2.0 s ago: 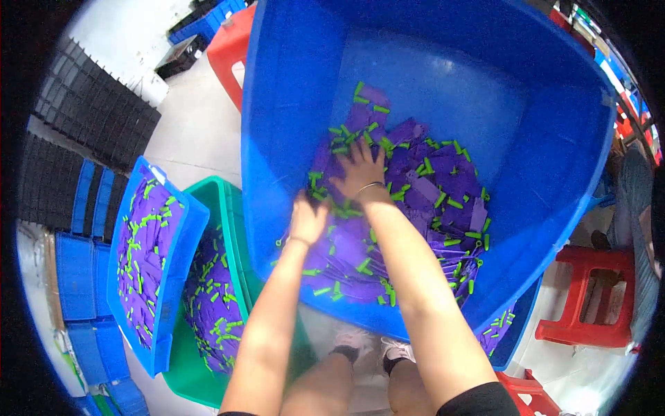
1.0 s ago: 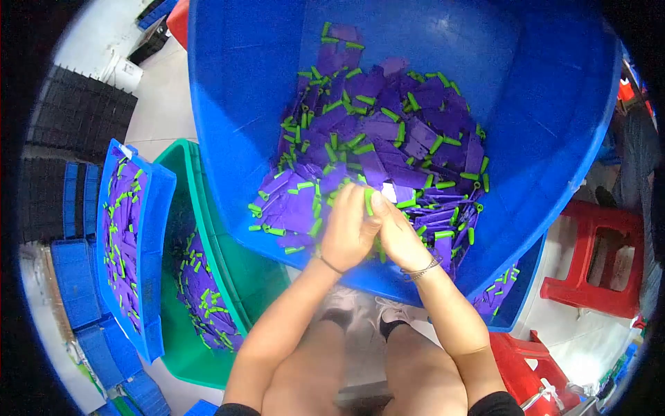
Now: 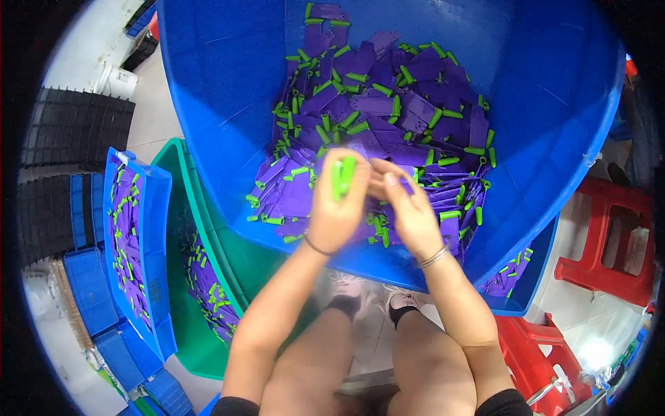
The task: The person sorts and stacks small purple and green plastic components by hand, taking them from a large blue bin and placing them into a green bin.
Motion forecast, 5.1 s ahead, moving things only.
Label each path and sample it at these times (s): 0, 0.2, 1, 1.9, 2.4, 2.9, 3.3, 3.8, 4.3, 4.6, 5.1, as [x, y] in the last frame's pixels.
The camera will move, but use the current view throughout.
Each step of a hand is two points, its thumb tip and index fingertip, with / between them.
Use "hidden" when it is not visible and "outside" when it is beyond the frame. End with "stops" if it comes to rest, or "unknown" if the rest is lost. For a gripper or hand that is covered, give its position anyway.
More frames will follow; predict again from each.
bunch of purple and green plastic tags: [343, 178] [357, 187] [357, 160] [391, 150] [342, 182] [276, 188] [297, 193] [311, 192] [301, 183] [327, 195] [335, 200]
bunch of purple and green plastic tags: [378, 180] [386, 191] [414, 178] [434, 163] [379, 174] [380, 159] [338, 202] [340, 172] [340, 183] [371, 198] [379, 174]
left hand: [366, 167]/[361, 162] [390, 200]/[364, 175] [377, 167]/[363, 152] [407, 165]/[392, 138] [367, 192]/[346, 165] [299, 186]/[288, 172] [322, 194]/[298, 171] [330, 200]/[305, 174] [327, 187]/[296, 156] [340, 199]/[317, 163] [356, 216]/[332, 178]
right hand: [391, 173]/[375, 166] [369, 182]/[362, 177] [402, 168]/[390, 162] [427, 155]/[416, 152] [354, 176]/[348, 175] [367, 172]/[378, 162] [319, 214]/[324, 200] [327, 185]/[342, 177] [321, 203]/[325, 207] [354, 208]/[361, 200] [353, 183]/[347, 185]

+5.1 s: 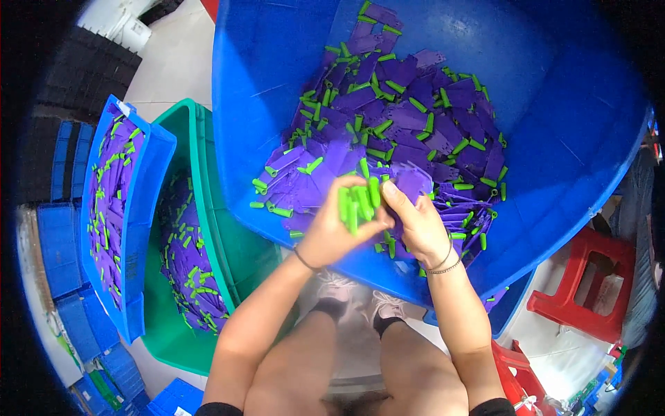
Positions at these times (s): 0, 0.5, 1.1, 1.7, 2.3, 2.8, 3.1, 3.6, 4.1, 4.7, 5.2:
bunch of purple and green plastic tags: [357, 204] [343, 186] [331, 181] [315, 173] [335, 178] [309, 163] [311, 164] [328, 175] [326, 170] [354, 188] [331, 171]
bunch of purple and green plastic tags: [408, 187] [395, 184] [375, 194] [386, 186] [379, 188] [408, 167] [403, 165] [374, 186] [408, 169] [403, 183] [412, 147]
left hand: [376, 223]/[360, 180] [357, 202]/[339, 163] [358, 193]/[329, 153] [333, 183]/[331, 161] [362, 196]/[333, 158] [334, 178]/[314, 148] [336, 176]/[312, 141] [355, 193]/[318, 151] [349, 191]/[321, 154] [378, 214]/[345, 164] [353, 197]/[317, 153]
right hand: [383, 190]/[373, 191] [378, 194]/[391, 187] [351, 206]/[348, 197] [359, 193]/[364, 187] [361, 211]/[370, 187] [409, 179]/[422, 170] [405, 176]/[419, 170] [350, 201]/[352, 186] [419, 180]/[422, 161] [375, 196]/[374, 186] [401, 165]/[405, 151]

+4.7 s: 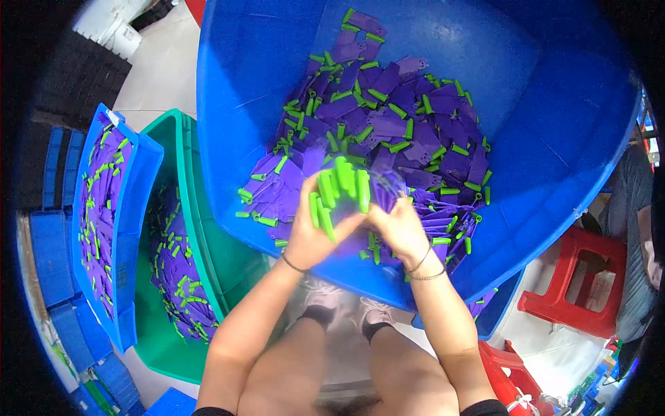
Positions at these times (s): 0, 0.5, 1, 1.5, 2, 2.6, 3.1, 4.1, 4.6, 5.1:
bunch of purple and green plastic tags: [339, 196] [316, 180] [306, 183] [298, 177] [276, 171] [254, 168] [285, 167] [296, 167] [314, 179] [297, 165]
bunch of purple and green plastic tags: [387, 190] [397, 154] [365, 225] [350, 181] [332, 167] [329, 197] [350, 176] [398, 180] [378, 195] [398, 161]
left hand: [363, 221]/[329, 172] [337, 205]/[302, 162] [326, 210]/[328, 174] [326, 198]/[278, 152] [304, 188]/[253, 149] [281, 182]/[226, 147] [321, 187]/[263, 146] [325, 188]/[285, 161] [341, 203]/[289, 166] [324, 193]/[275, 155]
right hand: [359, 204]/[359, 194] [386, 172]/[390, 158] [378, 222]/[369, 201] [328, 199]/[329, 186] [311, 195]/[311, 187] [347, 182]/[338, 176] [317, 191]/[322, 179] [404, 186]/[405, 172] [339, 214]/[344, 202] [392, 181]/[391, 161]

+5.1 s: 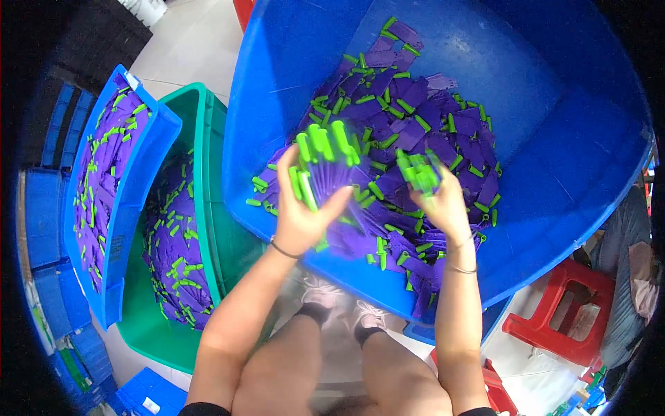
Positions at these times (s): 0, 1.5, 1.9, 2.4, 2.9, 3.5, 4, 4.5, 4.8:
bunch of purple and green plastic tags: [324, 162] [163, 256] hidden hidden hidden hidden hidden hidden hidden
bunch of purple and green plastic tags: [419, 174] [487, 324] hidden hidden hidden hidden hidden hidden hidden
bunch of purple and green plastic tags: hidden hidden hidden [371, 196] [342, 185] [346, 217] [372, 205] [350, 163] [380, 197]
bunch of purple and green plastic tags: hidden hidden hidden hidden hidden [419, 209] [396, 220] [430, 205] [403, 212]
left hand: [348, 194]/[303, 148] [176, 268]/[146, 253] [305, 198]/[291, 163] [374, 209]/[372, 189] [354, 173]/[362, 165] [345, 231]/[340, 202] [388, 223]/[379, 191] [366, 177]/[362, 158] [396, 213]/[381, 185]
right hand: [410, 192]/[411, 172] [487, 320]/[509, 310] [429, 232]/[443, 203] [391, 188]/[393, 170] [364, 221]/[369, 198] [417, 198]/[399, 205] [389, 203]/[374, 197] [423, 197]/[408, 206] [391, 196]/[375, 192]

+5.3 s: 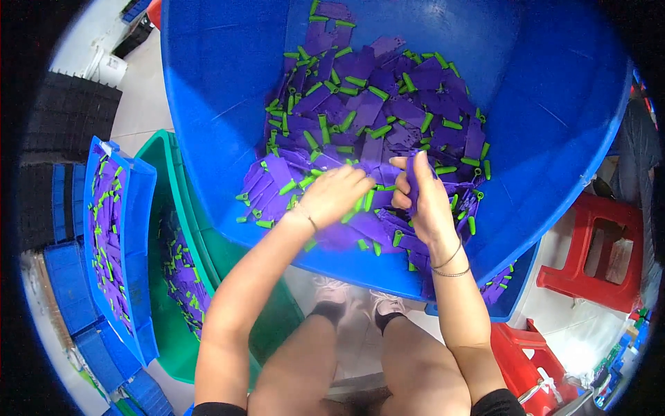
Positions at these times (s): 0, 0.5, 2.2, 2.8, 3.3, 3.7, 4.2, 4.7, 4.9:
bunch of purple and green plastic tags: [359, 199] [355, 183] [334, 180] [333, 177] [342, 180] [338, 172] [338, 171] [276, 200] [270, 203]
bunch of purple and green plastic tags: [412, 181] [383, 207] [377, 211] [446, 179] [390, 206] [395, 195] [399, 182] [334, 232] [369, 206]
left hand: [350, 199]/[368, 182] [374, 195]/[358, 167] [356, 180]/[342, 165] [357, 186]/[345, 165] [371, 194]/[345, 161] [358, 190]/[340, 160] [370, 193]/[350, 155] [302, 208]/[281, 183] [286, 203]/[286, 193]
right hand: [417, 153]/[393, 166] [359, 210]/[359, 207] [367, 221]/[365, 199] [432, 175]/[439, 172] [361, 218]/[363, 202] [412, 204]/[411, 191] [378, 190]/[378, 177] [346, 235]/[354, 221] [366, 214]/[373, 207]

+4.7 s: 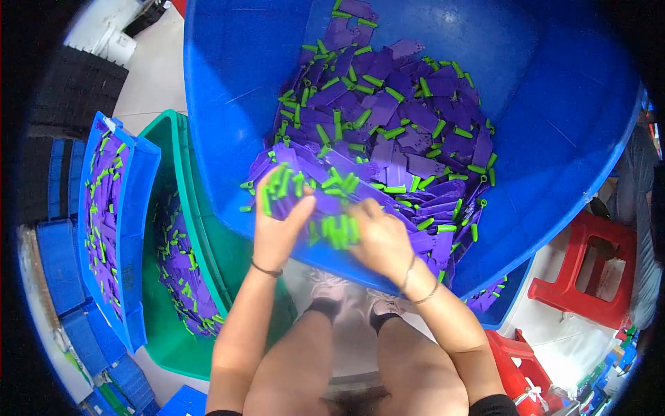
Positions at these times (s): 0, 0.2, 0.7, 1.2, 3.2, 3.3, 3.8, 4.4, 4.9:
bunch of purple and green plastic tags: [283, 190] [276, 193] [307, 208] [314, 206] [283, 183] [282, 185] [277, 189] [316, 179] [321, 197]
bunch of purple and green plastic tags: [338, 228] [374, 204] [352, 206] [360, 209] [345, 190] [342, 192] [365, 217] [388, 182] [380, 196]
left hand: [309, 201]/[289, 174] [293, 194]/[293, 184] [344, 232]/[292, 190] [343, 222]/[295, 179] [317, 200]/[265, 163] [318, 202]/[268, 164] [287, 187]/[290, 175] [334, 192]/[300, 169] [343, 210]/[348, 184]
right hand: [350, 231]/[358, 218] [371, 212]/[378, 206] [332, 214]/[331, 201] [335, 230]/[328, 223] [315, 213]/[325, 191] [317, 215]/[329, 189] [364, 218]/[362, 201] [380, 195]/[389, 185] [373, 204]/[367, 175]

